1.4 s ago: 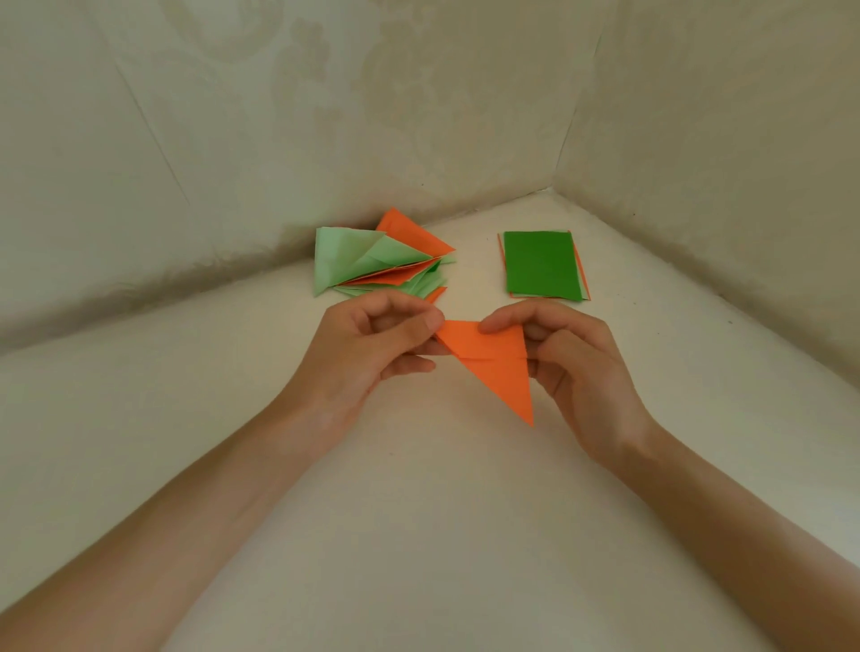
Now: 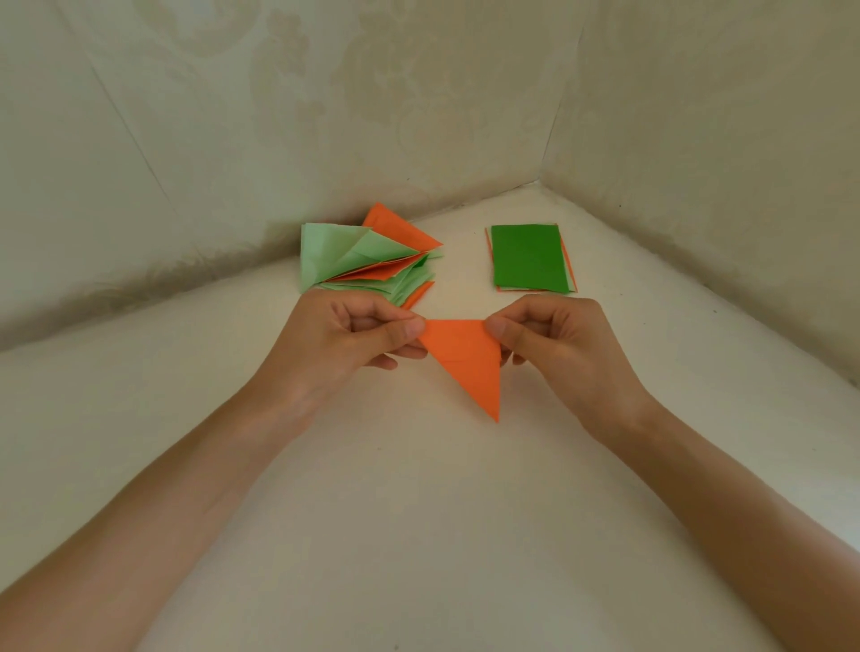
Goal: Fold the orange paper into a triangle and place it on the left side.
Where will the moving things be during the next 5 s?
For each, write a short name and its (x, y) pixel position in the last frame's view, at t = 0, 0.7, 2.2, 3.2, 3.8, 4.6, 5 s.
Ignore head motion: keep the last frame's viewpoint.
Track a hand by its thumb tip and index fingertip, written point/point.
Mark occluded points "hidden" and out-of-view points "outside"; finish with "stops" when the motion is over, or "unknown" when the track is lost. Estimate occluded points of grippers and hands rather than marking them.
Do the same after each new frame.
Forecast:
orange paper sheet: (470, 354) (458, 363) (453, 364) (489, 355) (476, 381) (470, 396) (479, 377)
left hand: (421, 325)/(429, 325) (437, 341)/(436, 311) (398, 305)/(416, 318) (448, 364)/(459, 324) (437, 346)/(448, 347) (439, 365)/(442, 368) (428, 375)/(454, 339)
right hand: (486, 321)/(479, 332) (463, 324)/(457, 349) (491, 355)/(442, 323) (474, 331)/(479, 324) (475, 326)/(465, 332) (472, 355)/(462, 358) (477, 347)/(467, 349)

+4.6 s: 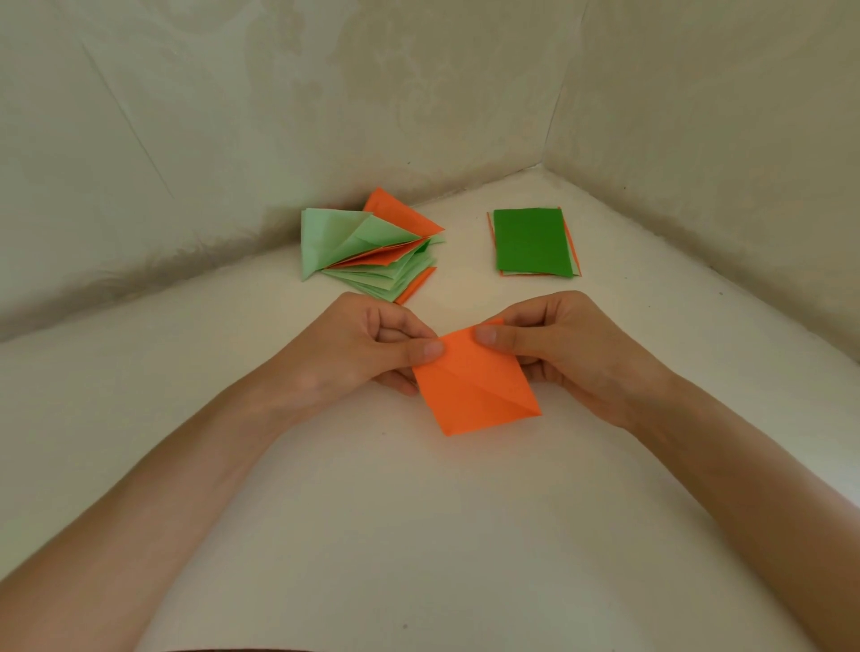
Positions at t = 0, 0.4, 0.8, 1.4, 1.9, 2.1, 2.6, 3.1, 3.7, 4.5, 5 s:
orange paper sheet: (474, 380) (483, 360) (476, 350) (486, 363) (476, 358) (479, 362) (469, 356) (473, 356) (467, 353) (371, 232) (397, 246)
left hand: (443, 350)/(446, 352) (432, 359)/(458, 323) (432, 336)/(440, 332) (438, 357)/(449, 357) (431, 390)/(438, 383) (428, 394)/(436, 380) (428, 396)/(433, 373) (438, 389)/(437, 379) (469, 358)/(435, 340) (317, 253)/(361, 222) (351, 283)/(370, 281)
right hand: (476, 339)/(466, 343) (481, 331)/(471, 333) (481, 304)/(467, 338) (493, 321)/(488, 307) (531, 389)/(469, 367) (559, 397)/(498, 374) (526, 389)/(489, 385) (520, 371)/(460, 348) (477, 360)/(472, 327) (416, 236)/(380, 230) (504, 255)/(447, 243)

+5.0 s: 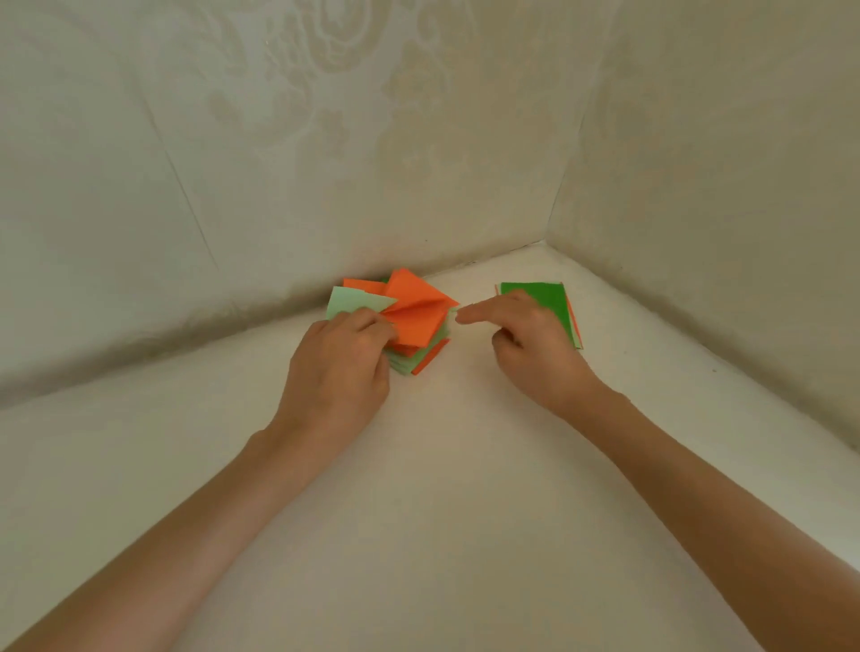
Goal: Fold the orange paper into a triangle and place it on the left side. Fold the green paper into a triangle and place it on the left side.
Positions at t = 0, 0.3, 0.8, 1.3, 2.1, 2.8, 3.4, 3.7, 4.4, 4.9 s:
dark green paper sheet: (540, 304) (534, 316) (515, 317) (509, 429) (498, 416) (494, 416) (505, 415) (503, 418) (487, 412) (485, 415)
left hand: (371, 351)/(387, 348) (459, 381)/(482, 359) (477, 381)/(474, 339) (504, 461)/(477, 455) (484, 428)/(453, 442) (518, 414)/(503, 379) (513, 398)/(518, 380) (512, 399)/(519, 383) (498, 386)/(498, 376) (499, 389)/(497, 380)
right hand: (512, 330)/(460, 316) (536, 349)/(542, 318) (549, 333)/(527, 317) (539, 441)/(516, 432) (511, 412)/(534, 420) (515, 408)/(543, 405) (534, 396)/(536, 396) (533, 398)/(533, 400) (547, 390)/(543, 396) (535, 401)/(537, 409)

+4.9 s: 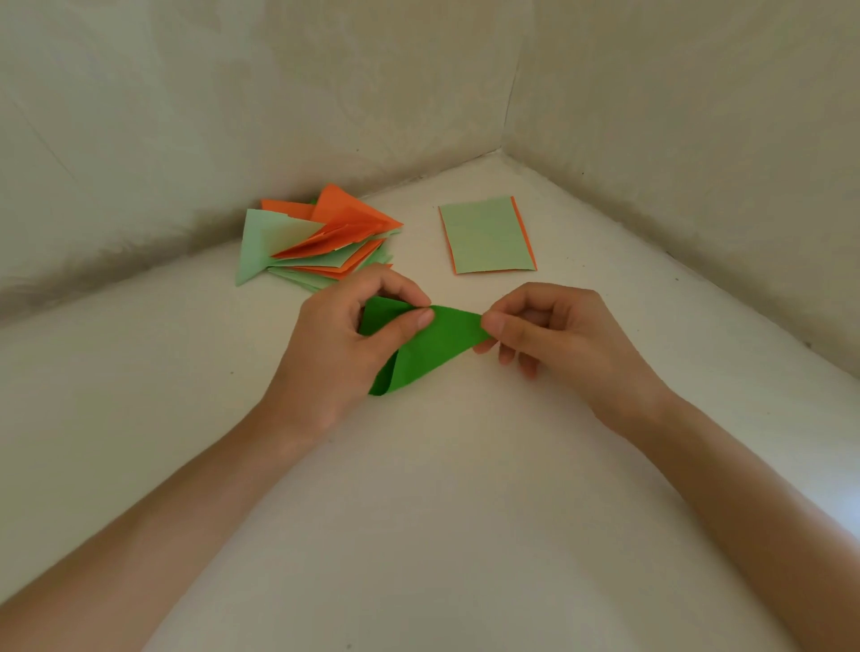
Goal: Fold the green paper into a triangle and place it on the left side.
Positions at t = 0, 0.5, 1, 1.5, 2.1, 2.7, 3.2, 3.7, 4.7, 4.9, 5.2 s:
dark green paper sheet: (423, 341) (426, 345) (444, 348) (471, 345) (423, 359) (429, 352) (428, 361) (437, 380) (418, 364) (411, 370) (419, 351)
left hand: (437, 312)/(433, 301) (435, 311)/(435, 305) (438, 323)/(443, 305) (475, 384)/(462, 357) (396, 441)/(389, 405) (447, 341)/(449, 305) (451, 340)/(448, 301) (446, 359)/(458, 340) (403, 424)/(405, 392) (374, 438)/(374, 400) (435, 411)/(433, 379)
right hand: (478, 322)/(481, 332) (475, 330)/(478, 335) (488, 327)/(496, 344) (484, 338)/(495, 341) (487, 340)/(495, 342) (487, 317)/(492, 319) (470, 337)/(464, 341) (467, 342)/(483, 359) (457, 361)/(469, 357) stops

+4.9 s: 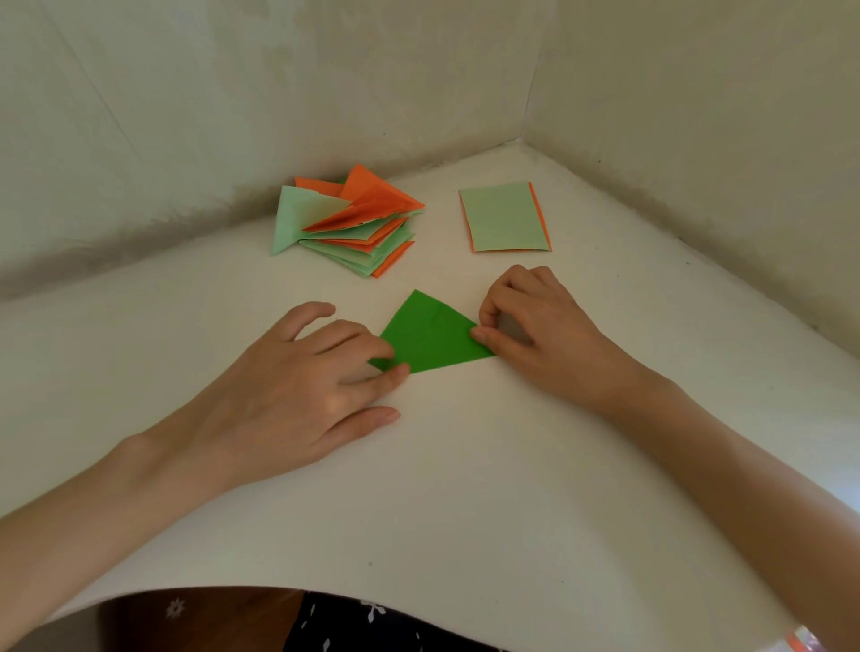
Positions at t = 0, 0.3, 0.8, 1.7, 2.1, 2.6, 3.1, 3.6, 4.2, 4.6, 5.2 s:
dark green paper sheet: (430, 335) (438, 318) (447, 328) (447, 352) (417, 339) (415, 351) (401, 354) (401, 357) (401, 360) (406, 369) (406, 356)
left hand: (395, 390)/(395, 362) (452, 368)/(450, 344) (455, 349)/(428, 359) (426, 353)/(434, 292) (411, 300)/(423, 302) (405, 299)/(420, 306) (400, 292)/(418, 302) (404, 288)/(416, 298) (419, 301)/(427, 301) (422, 312)/(425, 309) (412, 296)/(416, 300)
right hand: (471, 329)/(484, 328) (472, 331)/(483, 331) (478, 330)/(490, 334) (446, 310)/(448, 298) (435, 289)/(436, 284) (430, 290)/(429, 268) (433, 283)/(423, 283) (433, 290)/(415, 290) (420, 312)/(425, 317) (423, 321)/(423, 326) (425, 310)/(427, 320)

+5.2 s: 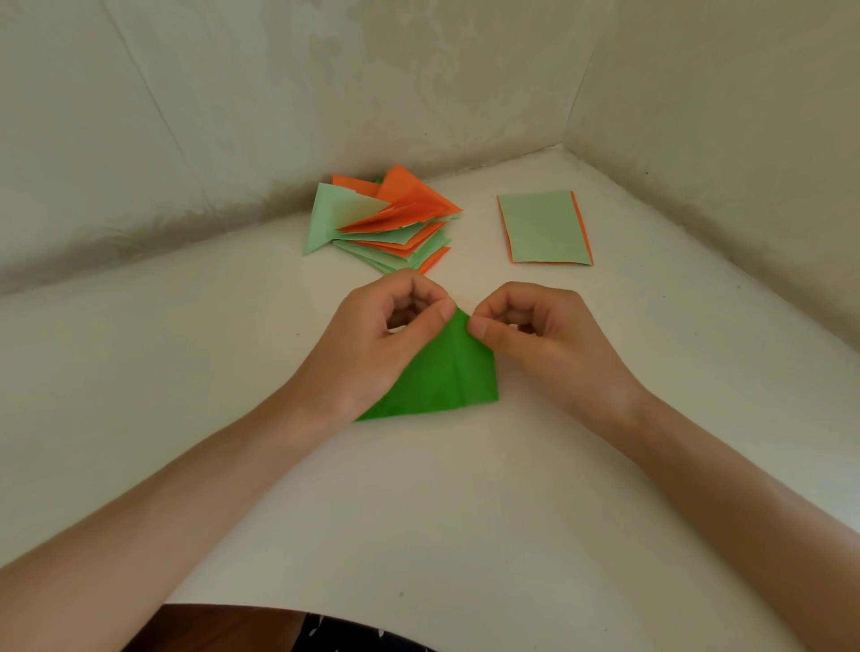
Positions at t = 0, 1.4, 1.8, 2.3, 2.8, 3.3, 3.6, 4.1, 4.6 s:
dark green paper sheet: (442, 371) (487, 347) (481, 351) (479, 353) (487, 371) (485, 375) (480, 373) (480, 374) (481, 364)
left hand: (452, 308)/(458, 314) (432, 323)/(448, 307) (428, 326)/(431, 323) (440, 325)/(430, 325) (397, 353)/(429, 340) (406, 390)/(419, 365) (398, 404)/(410, 375) (406, 400)/(417, 376) (454, 333)/(450, 321)
right hand: (464, 323)/(467, 334) (480, 330)/(475, 313) (490, 324)/(480, 319) (479, 326)/(473, 322) (513, 351)/(483, 340) (541, 363)/(478, 337) (454, 384)/(456, 341) (506, 338)/(512, 350) (463, 342)/(474, 327)

